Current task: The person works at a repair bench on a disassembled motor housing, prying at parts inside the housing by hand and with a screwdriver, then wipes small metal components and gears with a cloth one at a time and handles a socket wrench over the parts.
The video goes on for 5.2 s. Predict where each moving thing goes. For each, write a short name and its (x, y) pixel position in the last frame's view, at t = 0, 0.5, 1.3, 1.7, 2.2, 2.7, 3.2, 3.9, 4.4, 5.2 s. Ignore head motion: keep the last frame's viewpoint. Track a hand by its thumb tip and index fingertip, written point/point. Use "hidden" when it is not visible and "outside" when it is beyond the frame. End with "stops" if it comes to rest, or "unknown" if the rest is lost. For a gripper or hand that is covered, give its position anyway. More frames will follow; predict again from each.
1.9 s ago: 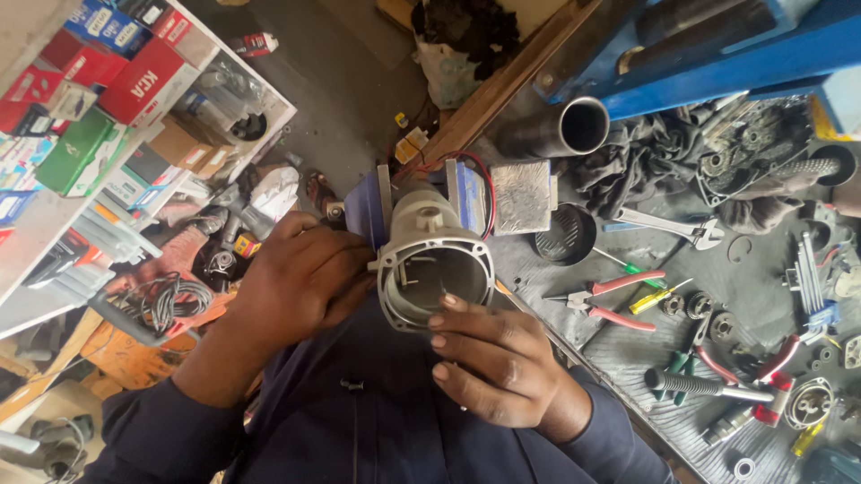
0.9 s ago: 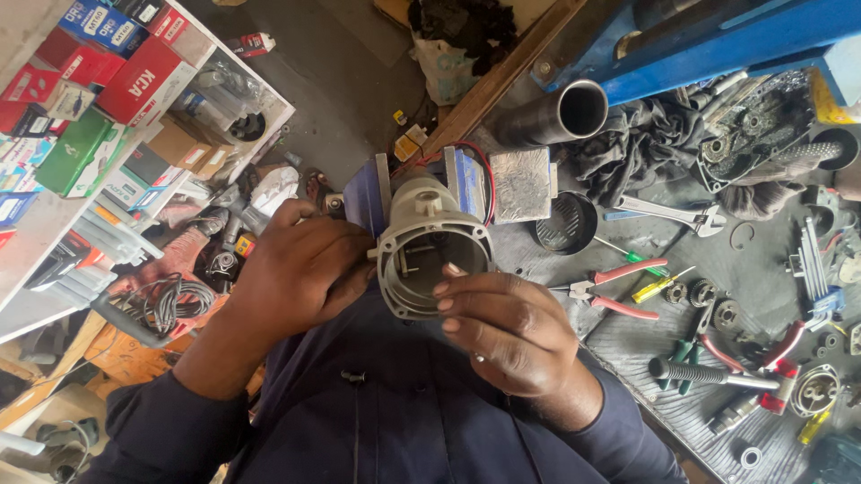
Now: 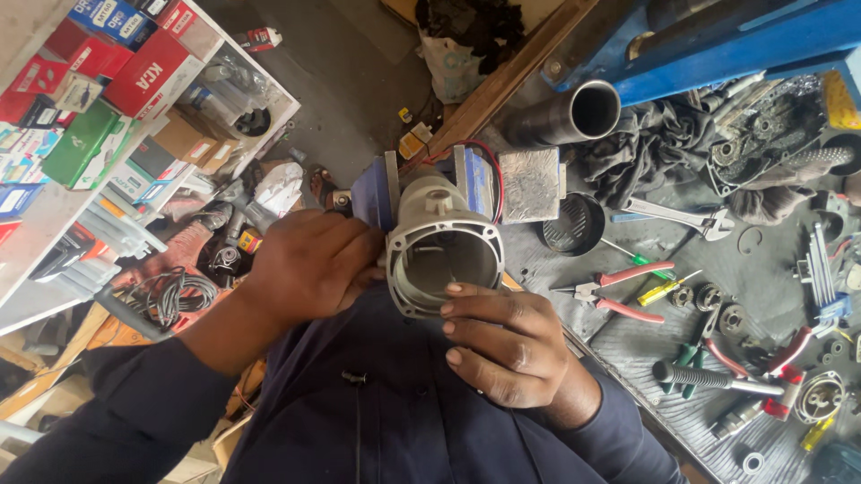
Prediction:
steel hex key: (401, 251) (388, 247) (384, 245) (399, 252) stops
left hand: (385, 262)/(376, 257) (376, 245)/(374, 265) (372, 238)/(374, 263) (377, 265)/(376, 243) (372, 268)/(366, 245) (374, 265)/(371, 246) (379, 266)/(373, 248) (380, 239)/(384, 280) (378, 230)/(381, 273) (372, 239)/(377, 277)
right hand: (448, 350)/(458, 352) (474, 335)/(484, 341) (472, 323)/(481, 333) (471, 317)/(469, 327) (463, 319)/(467, 334) (454, 352)/(463, 354) (478, 282)/(475, 292) (462, 314)/(470, 326) (460, 318)/(467, 330) (487, 302)/(487, 321)

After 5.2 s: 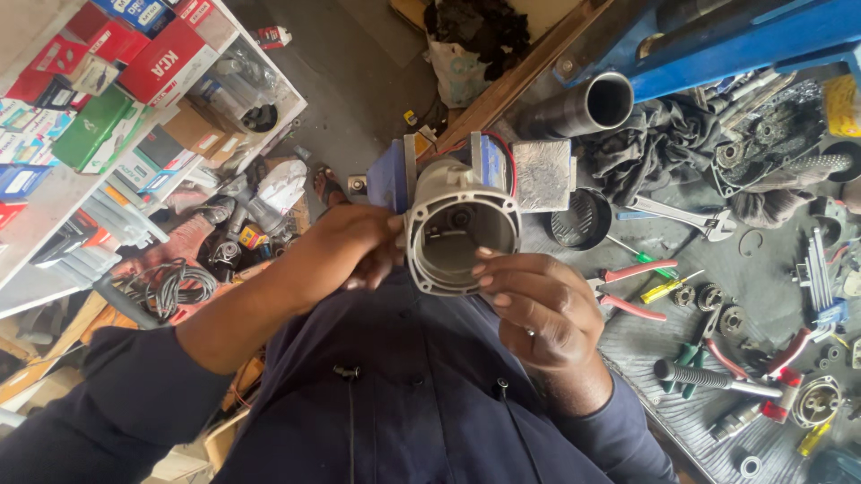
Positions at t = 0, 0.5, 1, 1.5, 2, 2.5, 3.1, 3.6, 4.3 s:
steel hex key: (417, 230) (414, 242) (411, 245) (409, 247) (415, 227) stops
left hand: (388, 220)/(391, 258) (388, 247)/(371, 239) (394, 241)/(392, 252) (403, 233)/(390, 241) (393, 251)/(390, 222) (377, 245)/(377, 221) (381, 245)/(376, 226) (388, 246)/(385, 235) (395, 244)/(383, 233)
right hand: (503, 278)/(506, 294) (511, 283)/(508, 295) (511, 284)/(508, 292) (508, 276)/(513, 285) (508, 271)/(507, 285) (503, 282)/(492, 285) (492, 288)/(491, 301) (513, 266)/(494, 265) (488, 288)/(490, 291)

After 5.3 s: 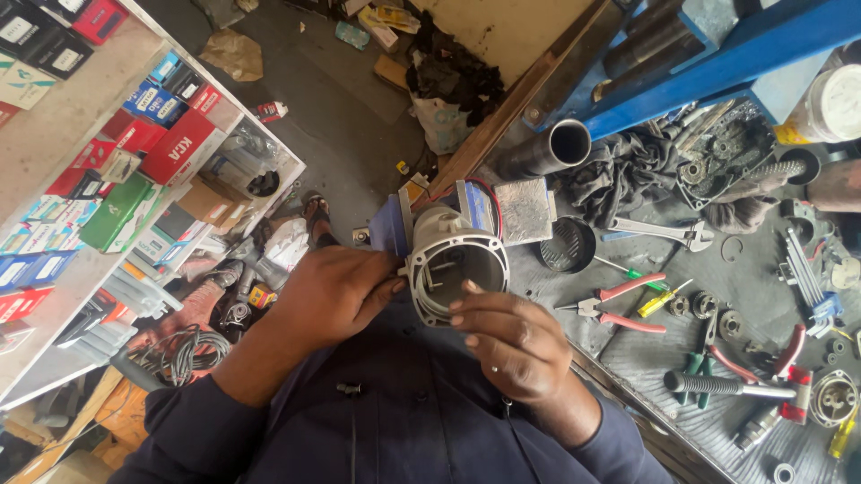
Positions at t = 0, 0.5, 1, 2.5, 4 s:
left hand: (399, 287)/(392, 272) (403, 265)/(398, 301) (403, 263)/(397, 286) (396, 292)/(392, 267) (398, 278)/(392, 272)
right hand: (468, 331)/(474, 338) (465, 340)/(477, 345) (466, 351)/(476, 347) (444, 289)/(456, 277) (465, 280)/(447, 272)

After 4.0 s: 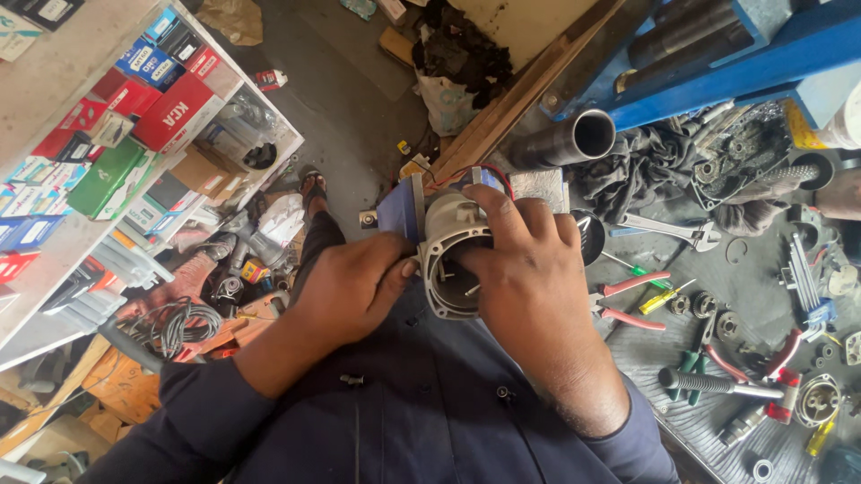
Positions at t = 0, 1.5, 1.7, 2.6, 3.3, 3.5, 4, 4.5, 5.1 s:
steel hex key: (417, 259) (415, 257) (415, 257) hidden (323, 172) (345, 170) (381, 227) (383, 242) (375, 239)
left hand: (409, 266)/(402, 259) (415, 269)/(397, 263) (412, 271)/(398, 265) (445, 282)/(439, 249) (342, 198)/(360, 200) (363, 207)/(377, 212) (392, 256)/(400, 258) (397, 278)/(398, 256) (406, 274)/(401, 258)
right hand: (481, 273)/(463, 264) (455, 273)/(462, 258) (460, 273)/(465, 260) (511, 295)/(515, 260) (467, 273)/(477, 272) (456, 270)/(468, 267) (461, 262)/(472, 264) (486, 293)/(505, 289) (491, 287)/(521, 288)

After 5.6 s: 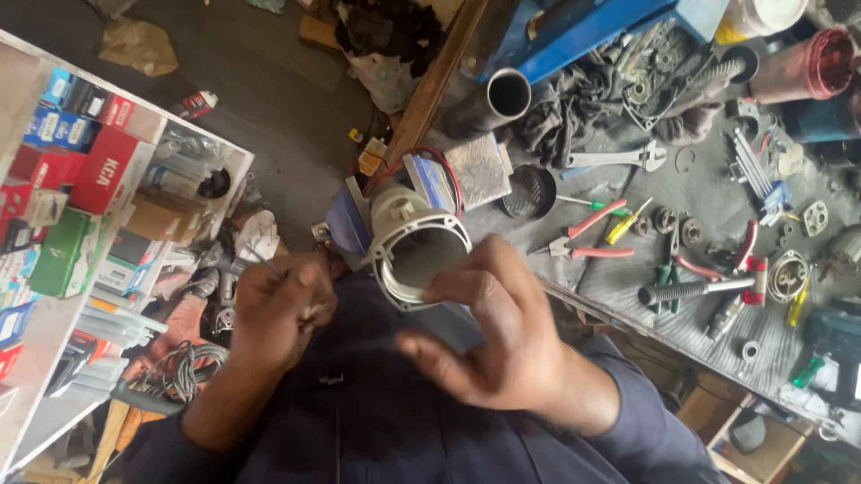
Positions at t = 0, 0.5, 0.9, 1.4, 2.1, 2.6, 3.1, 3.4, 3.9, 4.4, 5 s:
steel hex key: (272, 269) (271, 272) (295, 265) (306, 251) (288, 263) (292, 288) (426, 333) (610, 244) (557, 215) stops
green-handled screwdriver: (595, 204) (595, 204) (595, 204) (595, 204) (595, 204) (595, 204) (595, 204) (595, 204) (595, 204) (588, 204) (492, 267)
left hand: (313, 263)/(319, 292) (278, 255)/(303, 279) (309, 251)/(333, 271) (350, 261)/(352, 261) (300, 262)/(321, 272) (303, 288)/(312, 281) (460, 342)/(459, 306) (424, 273)/(426, 263) (484, 274)/(477, 260) (395, 309)/(380, 298) (386, 315)/(365, 299)
right hand: (383, 336)/(417, 282) (435, 261)/(443, 245) (408, 246)/(414, 246) (411, 255)/(408, 240) (406, 276)/(411, 257) (418, 272)/(410, 240) (506, 340)/(523, 328) (619, 243)/(624, 237) (619, 239)/(627, 219) (599, 218)/(596, 197) (502, 281)/(515, 260)

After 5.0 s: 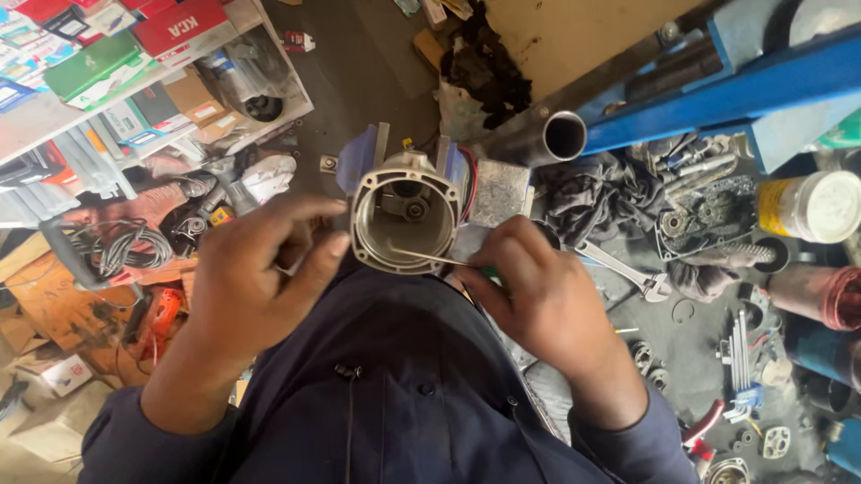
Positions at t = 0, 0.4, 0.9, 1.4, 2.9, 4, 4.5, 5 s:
green-handled screwdriver: (464, 265) (444, 245) (444, 242) (443, 233) hidden (564, 306) (586, 275) (586, 275)
left hand: (339, 241)/(329, 212) (353, 234)/(327, 183) (364, 230)/(344, 207) (362, 229)/(343, 215) (357, 170)/(359, 175) (347, 306)/(359, 303) (364, 319)/(374, 309) (257, 89)/(278, 73)
right hand: (466, 284)/(489, 270) (437, 254)/(462, 250) (434, 248)/(477, 247) (432, 233)/(472, 234) (433, 234)/(461, 253) (535, 307)/(568, 305) (596, 349)/(608, 318) (602, 339)/(605, 329)

